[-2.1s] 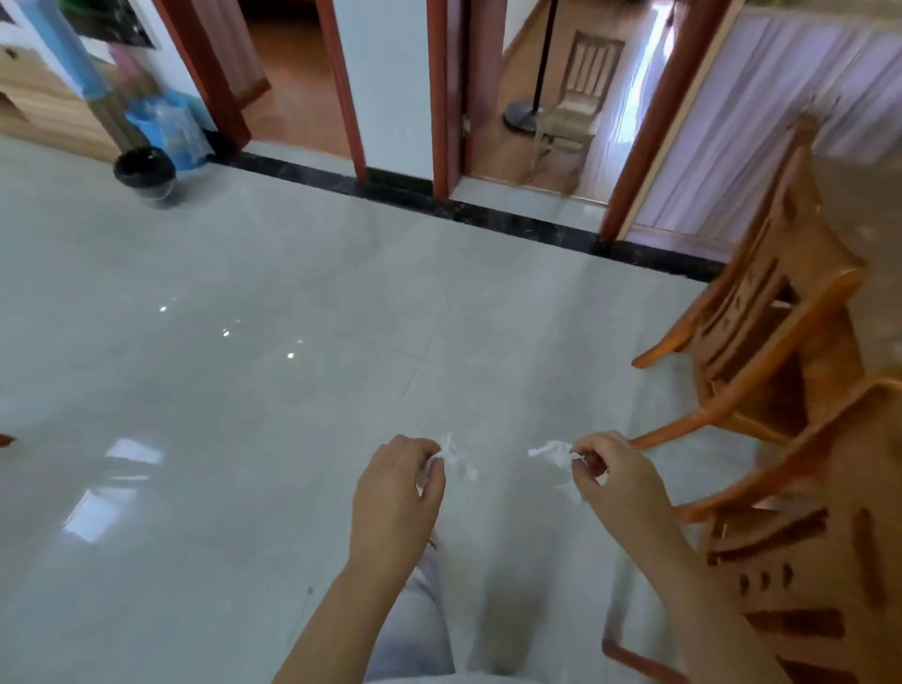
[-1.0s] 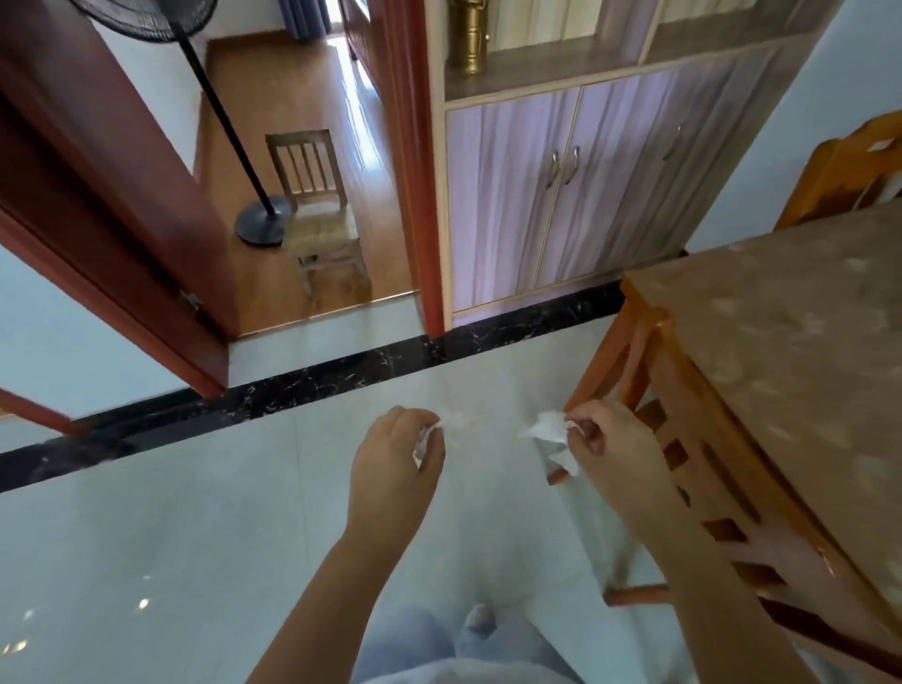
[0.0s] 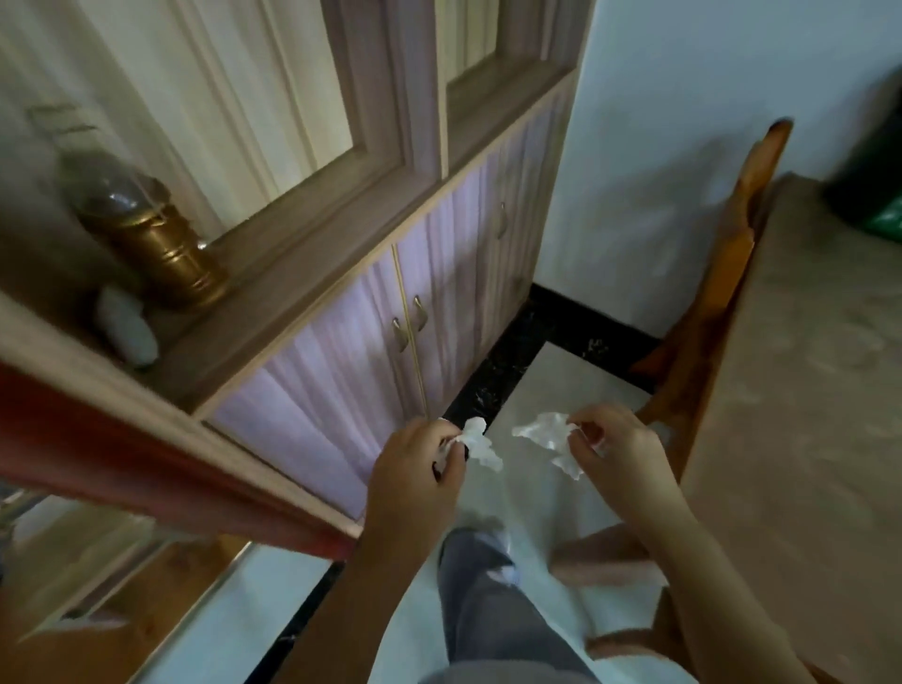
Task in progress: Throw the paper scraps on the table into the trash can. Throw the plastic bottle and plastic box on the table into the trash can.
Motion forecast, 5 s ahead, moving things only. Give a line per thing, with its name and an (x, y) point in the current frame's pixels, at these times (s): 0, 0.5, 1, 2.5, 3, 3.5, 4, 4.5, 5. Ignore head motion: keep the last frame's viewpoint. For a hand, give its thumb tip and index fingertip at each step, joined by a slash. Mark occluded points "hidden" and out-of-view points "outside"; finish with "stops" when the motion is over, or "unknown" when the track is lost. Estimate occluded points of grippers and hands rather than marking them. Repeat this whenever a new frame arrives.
crumpled white paper scrap: (472, 444) (591, 239) (655, 134) outside outside hidden hidden hidden hidden
crumpled white paper scrap: (552, 436) (653, 248) (712, 112) outside outside outside hidden hidden hidden
left hand: (457, 442)/(456, 436) (566, 237)/(566, 235) (639, 133)/(642, 127) outside outside outside (857, 206)/(878, 203) (688, 334)/(698, 342) (517, 616)/(522, 634)
right hand: (575, 435)/(570, 428) (663, 255)/(661, 247) (721, 128)/(722, 119) outside outside outside (815, 239)/(841, 248) (573, 366)/(578, 383) (392, 600)/(375, 634)

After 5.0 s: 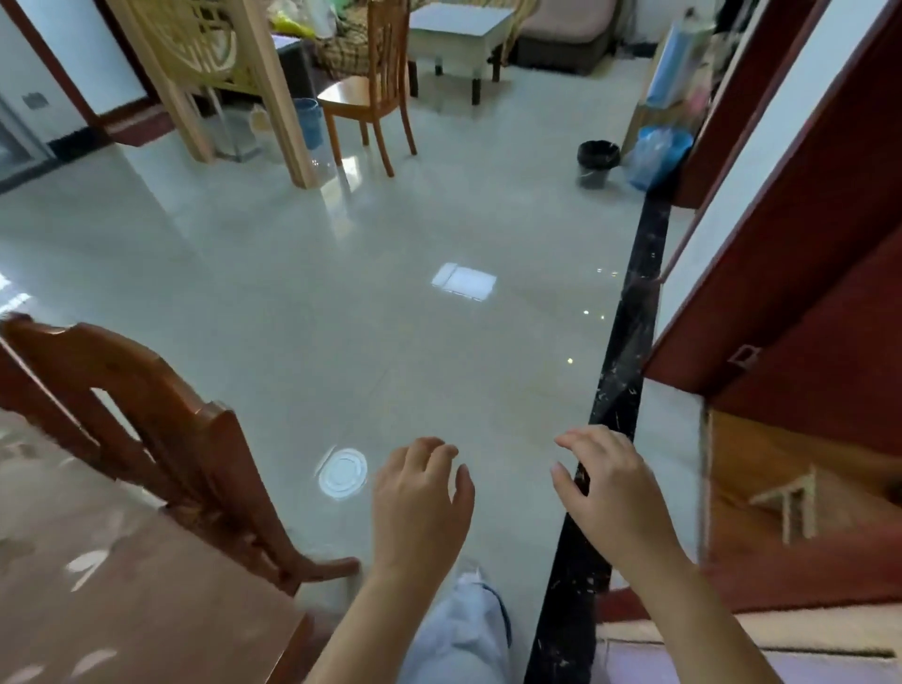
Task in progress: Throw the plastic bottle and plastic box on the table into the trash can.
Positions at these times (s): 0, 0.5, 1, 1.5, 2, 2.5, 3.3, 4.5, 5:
left hand: (459, 476)/(455, 463) (423, 273)/(421, 263) (351, 143)/(349, 152) (189, 155)/(179, 150) (51, 159)/(39, 156) outside outside outside outside
right hand: (557, 467)/(560, 444) (484, 260)/(485, 249) (399, 150)/(398, 143) (233, 134)/(230, 131) (77, 137)/(73, 136) outside outside outside outside

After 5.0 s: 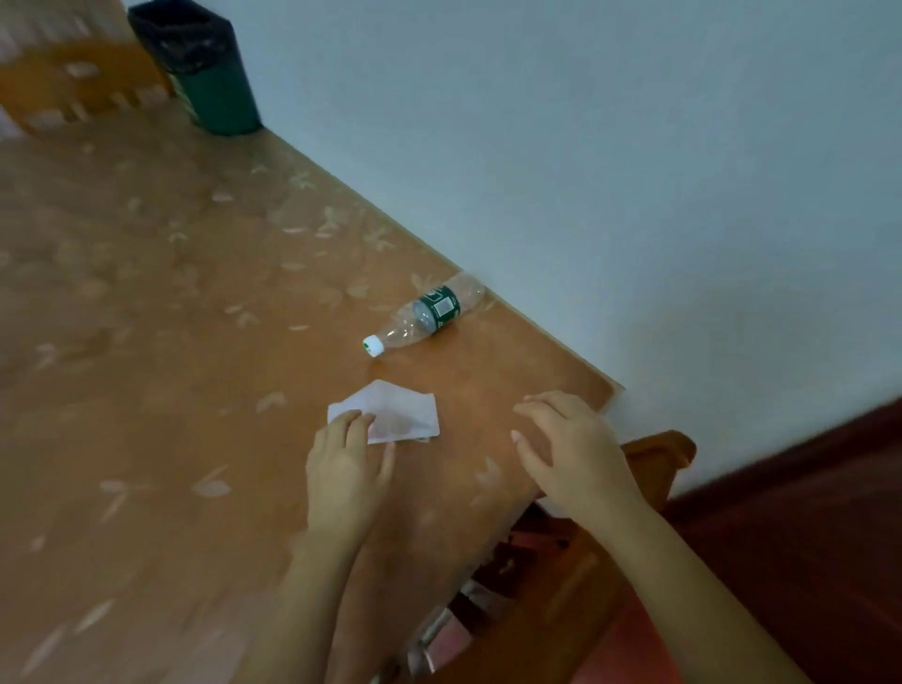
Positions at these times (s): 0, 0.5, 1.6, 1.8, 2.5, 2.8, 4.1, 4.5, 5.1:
clear plastic bottle with green label: (430, 312) (430, 312) (428, 308) (430, 311) (425, 385) (329, 486) hidden hidden outside
translucent plastic box: (386, 413) (402, 409) (377, 454) (373, 458) (321, 524) outside hidden hidden hidden
left hand: (382, 457)/(369, 427) (398, 417)/(370, 373) (386, 472)/(334, 466) (386, 477)/(333, 473) (334, 544)/(262, 561) outside unknown
right hand: (516, 431)/(515, 404) (473, 368)/(466, 352) (408, 330)/(392, 303) (412, 347)/(387, 314) (405, 433)/(370, 395) (309, 557)/(251, 520) unknown

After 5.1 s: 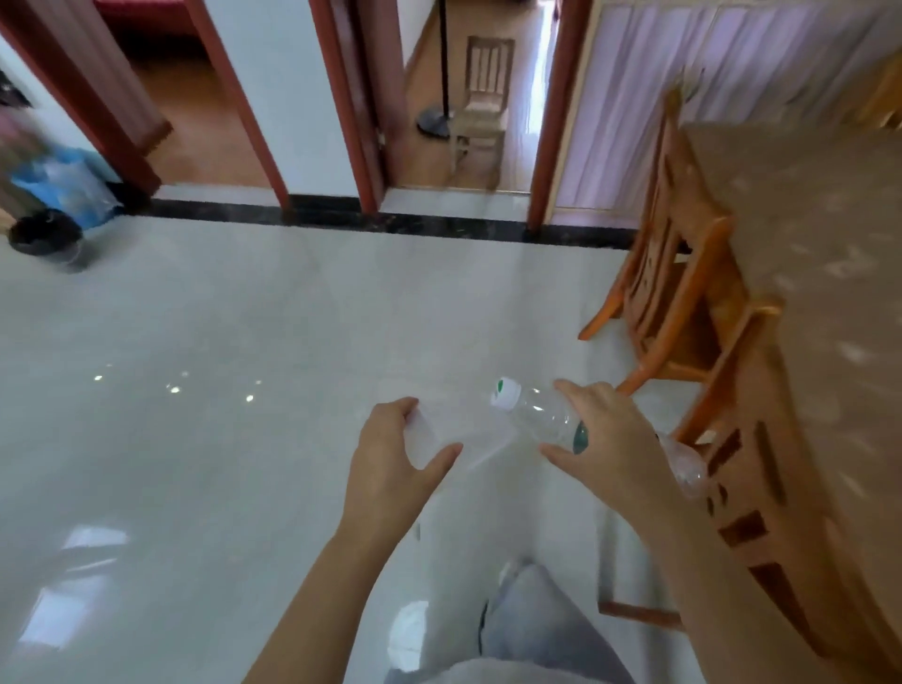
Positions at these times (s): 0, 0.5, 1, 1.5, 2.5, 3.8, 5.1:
clear plastic bottle with green label: (598, 439) (647, 220) (587, 114) (612, 54) (784, 17) outside outside
translucent plastic box: (458, 433) (545, 204) (509, 95) (553, 43) outside outside outside
left hand: (457, 441)/(415, 392) (542, 208)/(518, 179) (511, 97)/(493, 82) (554, 44)/(543, 31) outside outside outside
right hand: (539, 446)/(555, 383) (601, 214)/(625, 177) (554, 112)/(573, 84) (585, 49)/(604, 29) (765, 17)/(803, 4) outside outside

